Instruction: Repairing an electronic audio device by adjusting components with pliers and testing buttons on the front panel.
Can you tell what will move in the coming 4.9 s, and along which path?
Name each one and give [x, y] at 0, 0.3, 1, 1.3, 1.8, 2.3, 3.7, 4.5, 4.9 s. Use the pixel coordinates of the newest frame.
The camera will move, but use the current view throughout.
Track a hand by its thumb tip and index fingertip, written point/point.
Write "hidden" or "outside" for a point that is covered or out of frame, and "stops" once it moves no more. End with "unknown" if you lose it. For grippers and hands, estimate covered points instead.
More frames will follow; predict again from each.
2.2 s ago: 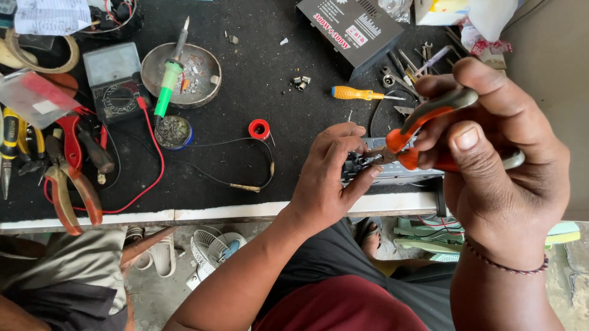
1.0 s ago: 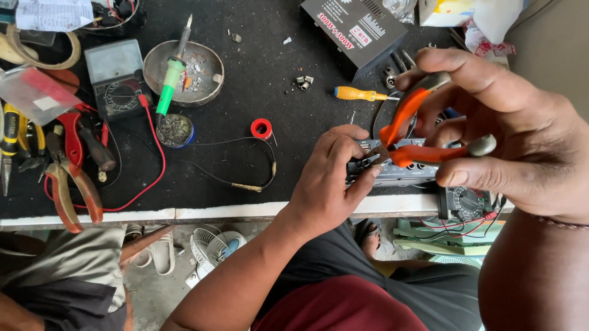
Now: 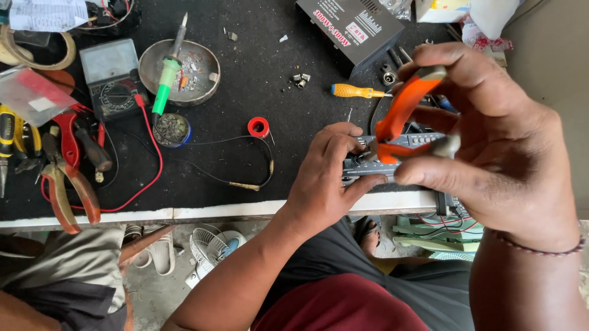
orange and grey handled pliers: [403, 131] [415, 121] [442, 115] [427, 123] [424, 124] [417, 125] [420, 131] [410, 133] [408, 136]
left hand: [384, 179]/[357, 153] [385, 176]/[356, 154] [384, 178]/[365, 144] [385, 178]/[364, 144] [383, 177]/[357, 154] [385, 178]/[360, 153] [386, 177]/[363, 150] stops
right hand: [403, 177]/[421, 61] [417, 126]/[458, 38] [463, 104]/[498, 19] [442, 123]/[460, 46] [446, 125]/[448, 57] [425, 129]/[413, 66] [475, 132]/[397, 116] [446, 108]/[387, 116] [439, 103]/[383, 113]

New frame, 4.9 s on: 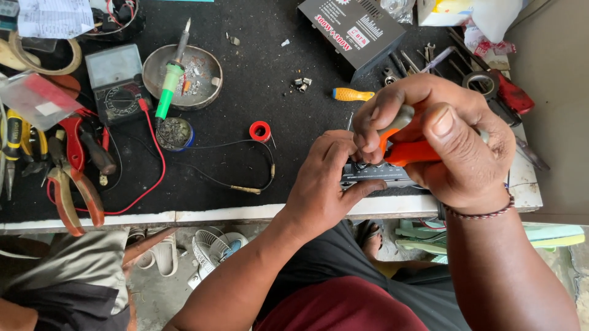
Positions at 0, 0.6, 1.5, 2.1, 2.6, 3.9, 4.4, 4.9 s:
orange and grey handled pliers: [403, 147] [402, 144] [565, 168] [485, 188] [482, 191] [484, 191] [484, 188] [487, 192]
grey audio amplifier with knob panel: [400, 168] [400, 168] [405, 163] [402, 166] [402, 167] [392, 165] stops
left hand: [385, 184]/[365, 154] [385, 182]/[362, 155] [385, 183]/[367, 151] [372, 168]/[366, 161] [360, 168]/[372, 169] [455, 231]/[460, 183] unknown
right hand: [433, 116]/[379, 123] [438, 106]/[377, 112] outside [463, 172]/[463, 162] [463, 170]/[465, 160] [461, 171]/[464, 164] [461, 166]/[464, 160] [465, 170]/[467, 164]

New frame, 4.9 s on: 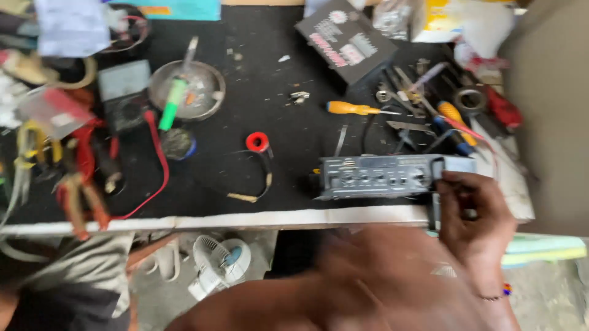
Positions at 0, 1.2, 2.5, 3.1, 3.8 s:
orange and grey handled pliers: [467, 206] [456, 209] [521, 193] [391, 84] [383, 91]
grey audio amplifier with knob panel: [382, 177] [381, 190] [380, 181] stops
left hand: [339, 264]/[416, 258] [349, 215]/[321, 166] [344, 207]/[322, 159] [353, 210]/[323, 156] [346, 205]/[323, 159]
right hand: [447, 184]/[449, 179] [426, 195]/[426, 185] [488, 157]/[496, 151] [392, 96]/[379, 85] [372, 93]/[362, 80]

